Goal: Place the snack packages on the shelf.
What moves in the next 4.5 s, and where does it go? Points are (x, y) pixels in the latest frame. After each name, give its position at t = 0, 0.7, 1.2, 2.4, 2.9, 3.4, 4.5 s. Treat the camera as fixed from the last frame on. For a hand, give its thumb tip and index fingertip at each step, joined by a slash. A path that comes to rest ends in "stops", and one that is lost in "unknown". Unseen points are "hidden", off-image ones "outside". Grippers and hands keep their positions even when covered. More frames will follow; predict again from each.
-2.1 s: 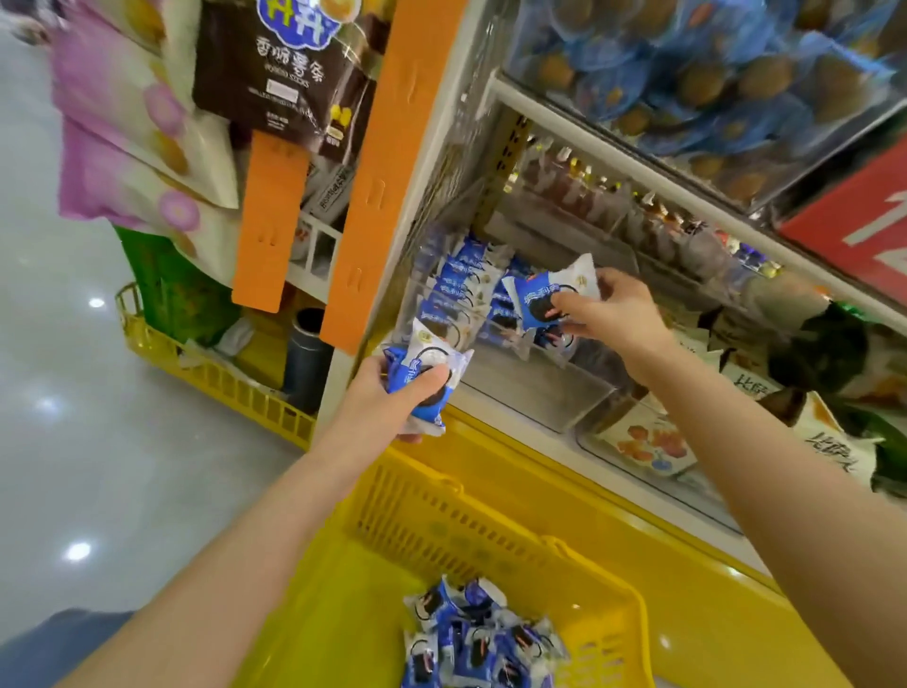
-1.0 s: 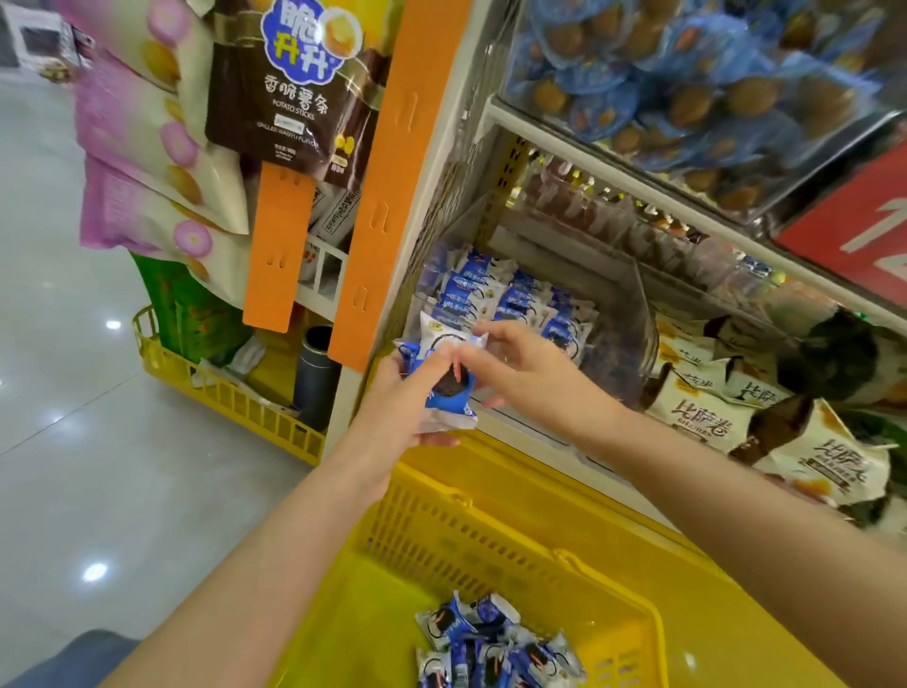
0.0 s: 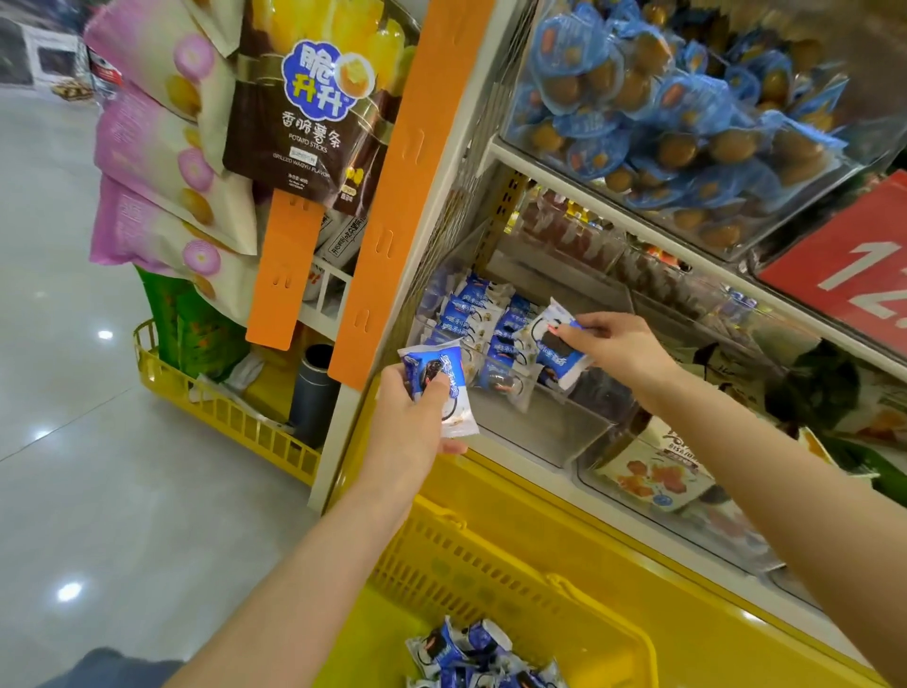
blue and white Oreo packet: (557, 345) (492, 362) (555, 332) hidden hidden hidden (506, 392)
blue and white Oreo packet: (439, 386) (434, 355) (452, 376) (528, 386) (612, 333) (559, 368) (563, 381)
left hand: (440, 369)/(425, 357) (474, 359)/(441, 339) (466, 365)/(445, 339) (524, 387)/(517, 350) (535, 360)/(538, 341) (519, 362)/(518, 368) (519, 560)/(520, 539)
right hand: (553, 322)/(565, 315) (489, 373)/(486, 363) (560, 322)/(563, 323) (537, 388)/(531, 370) (602, 324)/(607, 318) (558, 375)/(561, 347) (564, 627)/(558, 597)

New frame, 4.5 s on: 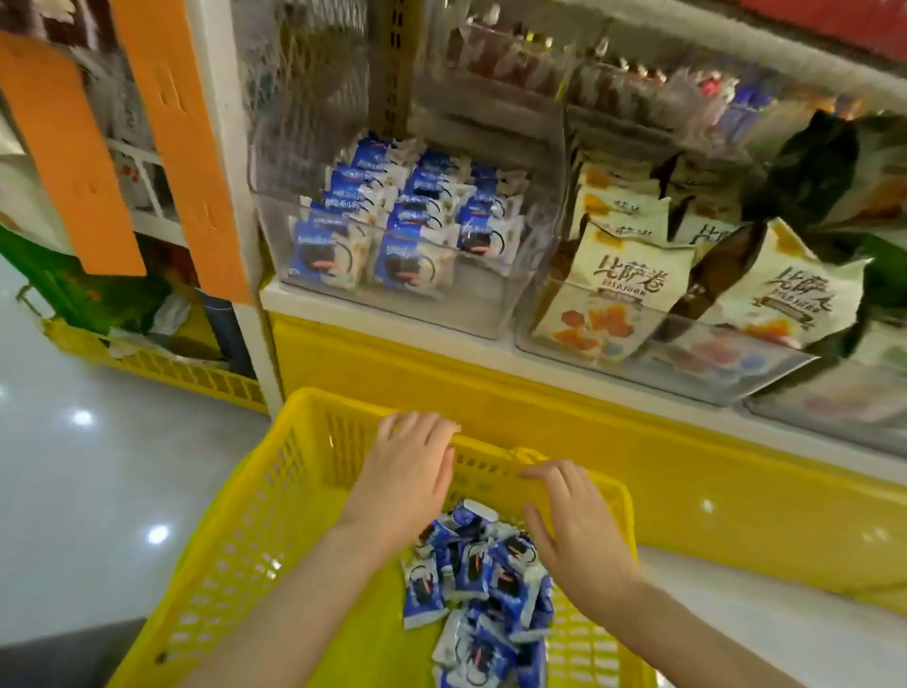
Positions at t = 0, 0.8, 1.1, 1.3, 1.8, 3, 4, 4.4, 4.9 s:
blue and white Oreo packet: (422, 592) (431, 621) (437, 645) (434, 619) (441, 590) (377, 554) (300, 496) (237, 365) (183, 271)
blue and white Oreo packet: (471, 567) (471, 567) (472, 571) (473, 570) (472, 552) (416, 551) (370, 465) (332, 358) (276, 271)
blue and white Oreo packet: hidden hidden hidden hidden hidden (497, 623) (463, 487) (426, 446) (474, 156)
left hand: (456, 446)/(463, 423) (433, 609)/(421, 586) (435, 632)/(423, 617) (441, 608)/(426, 600) (449, 530)/(473, 539) (426, 554)/(392, 533) (393, 446)/(357, 430) (375, 350)/(341, 324) (332, 270)/(308, 249)
right hand: (516, 499)/(510, 471) (497, 562)/(509, 530) (492, 580)/(513, 557) (495, 576)/(516, 557) (477, 548)/(480, 532) (492, 609)/(508, 609) (455, 477)/(448, 477) (418, 423)/(433, 409) (476, 162)/(513, 133)

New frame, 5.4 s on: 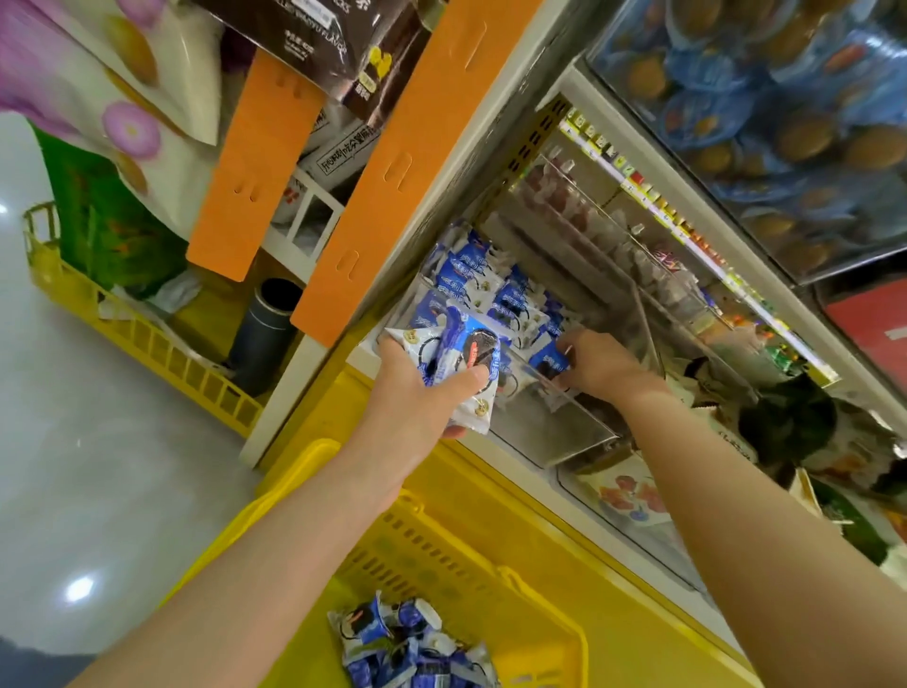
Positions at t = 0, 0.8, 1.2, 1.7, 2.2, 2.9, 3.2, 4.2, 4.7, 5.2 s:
blue and white Oreo packet: (418, 350) (455, 420) (462, 435) (454, 411) (492, 428) (534, 468) (622, 357) (546, 400) stops
blue and white Oreo packet: (472, 366) (500, 424) (584, 337) (497, 379) (496, 383) stops
left hand: (485, 365)/(443, 331) (519, 426)/(485, 399) (450, 370)/(460, 391) (433, 349)/(449, 371) (497, 412)/(507, 390) (552, 442)/(553, 432) (554, 343)/(561, 313) (527, 382)/(534, 347) (435, 586)/(436, 560) (426, 685)/(411, 631)
right hand: (555, 380)/(558, 345) (499, 415)/(499, 407) (589, 318)/(598, 295) (502, 333)/(485, 364) (496, 396)/(491, 358) (531, 476)/(527, 457) (624, 357)/(631, 336) (570, 431)/(579, 380) (515, 645)/(505, 613) outside

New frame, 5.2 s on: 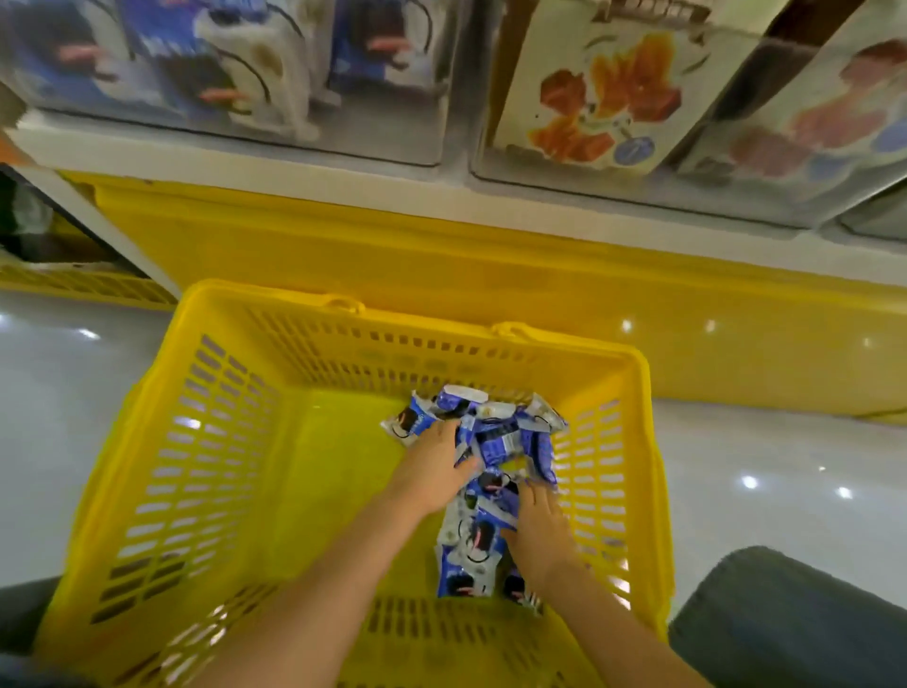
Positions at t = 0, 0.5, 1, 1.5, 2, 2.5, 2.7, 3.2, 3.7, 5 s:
blue and white Oreo packet: (496, 494) (497, 494) (481, 502) (483, 457) (422, 507) (250, 219) (82, 137) outside outside hidden
blue and white Oreo packet: (465, 443) (443, 466) (437, 526) (424, 446) (365, 374) (192, 284) (91, 204) outside outside outside
left hand: (480, 453)/(457, 413) (429, 461)/(422, 438) (443, 517)/(458, 511) (438, 428)/(450, 421) (412, 401)/(397, 385) (204, 245)/(185, 199) (95, 163)/(11, 74) outside outside outside
right hand: (500, 515)/(519, 464) (495, 482)/(508, 469) (487, 463)/(514, 489) (507, 397)/(495, 432) (387, 502)/(431, 466) (197, 261)/(275, 173) (98, 217)/(78, 17) outside outside outside

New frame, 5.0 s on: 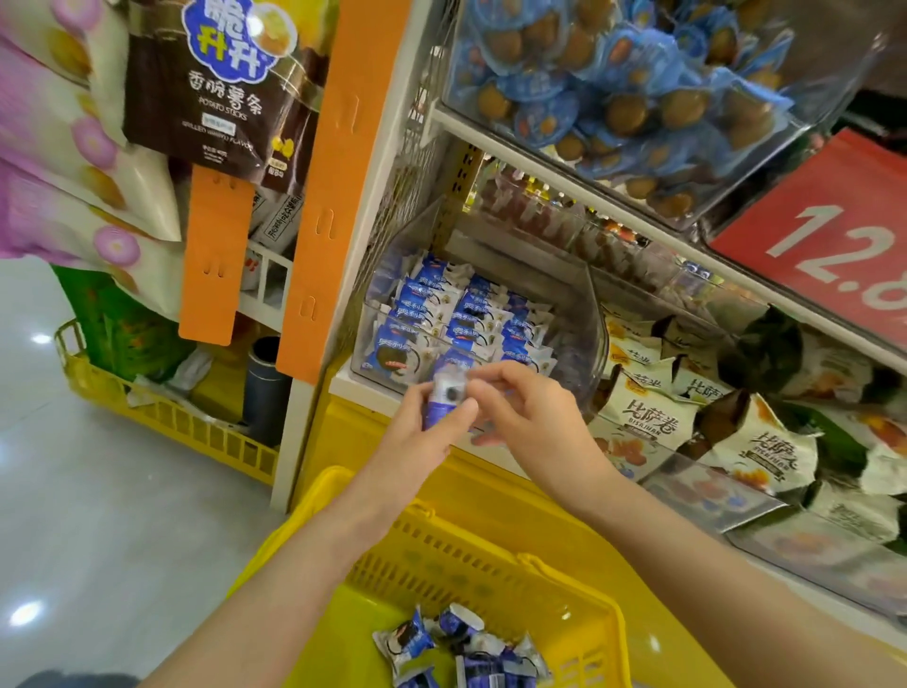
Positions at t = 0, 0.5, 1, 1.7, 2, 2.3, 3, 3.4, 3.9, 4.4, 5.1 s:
blue and white Oreo packet: (448, 390) (466, 423) (499, 431) (513, 400) (517, 408) stops
blue and white Oreo packet: (405, 638) (405, 638) (405, 638) (405, 638) (405, 638) (405, 638) (405, 638) (415, 656) outside outside (447, 542)
blue and white Oreo packet: hidden hidden hidden hidden hidden hidden (478, 679) (478, 679) outside (439, 673) (496, 593)
left hand: (480, 399)/(475, 374) (479, 434)/(482, 394) (508, 428)/(501, 397) (488, 348)/(487, 352) (484, 354)/(490, 354) (468, 381)/(479, 342) (428, 641)/(425, 610) (423, 668)/(401, 636) outside (391, 675)/(373, 683) (488, 558)/(493, 558)
right hand: (468, 380)/(457, 374) (474, 396)/(473, 382) (505, 428)/(499, 404) (513, 375)/(524, 385) (508, 376)/(502, 385) (533, 433)/(532, 388) outside/(493, 669) (461, 681)/(498, 649) outside/(464, 672) (461, 671)/(456, 665) (519, 610)/(514, 592)

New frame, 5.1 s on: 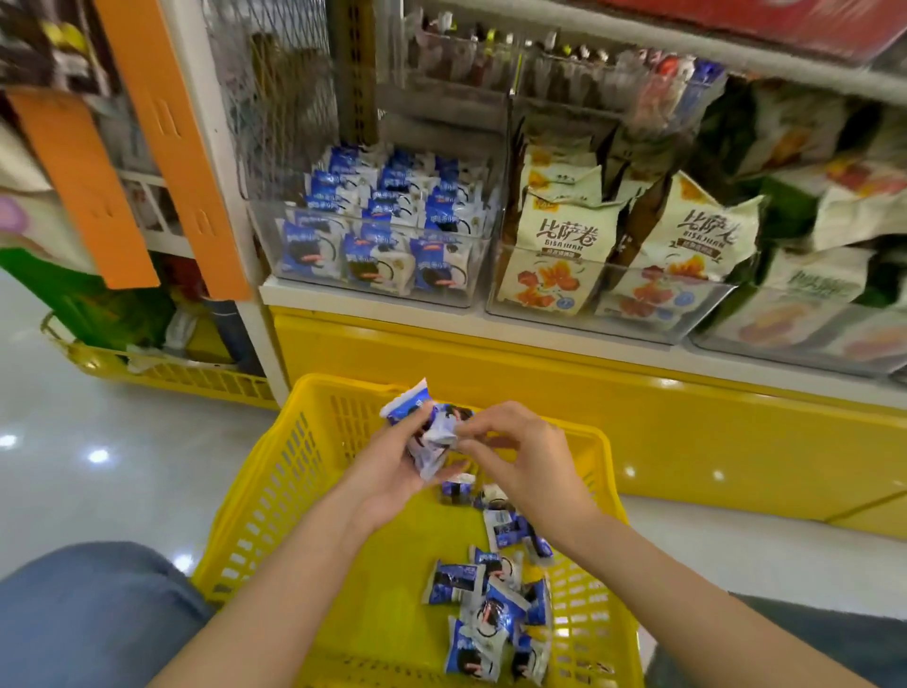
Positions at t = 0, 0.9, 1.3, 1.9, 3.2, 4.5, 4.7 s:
blue and white Oreo packet: (408, 409) (328, 272) (263, 220) (238, 232) (353, 164) (422, 143) (409, 136)
blue and white Oreo packet: (439, 433) (400, 225) (382, 141) (353, 130) (345, 120) stops
left hand: (437, 409)/(452, 412) (321, 247)/(325, 236) (245, 193)/(242, 180) (205, 202)/(228, 187) (303, 136)/(298, 134) (321, 198)/(333, 220) (322, 202)/(337, 216)
right hand: (456, 440)/(451, 426) (406, 203)/(403, 220) (381, 116)/(404, 142) (356, 113)/(361, 101) (352, 130)/(349, 138) (404, 132)/(414, 112) (397, 125)/(416, 124)

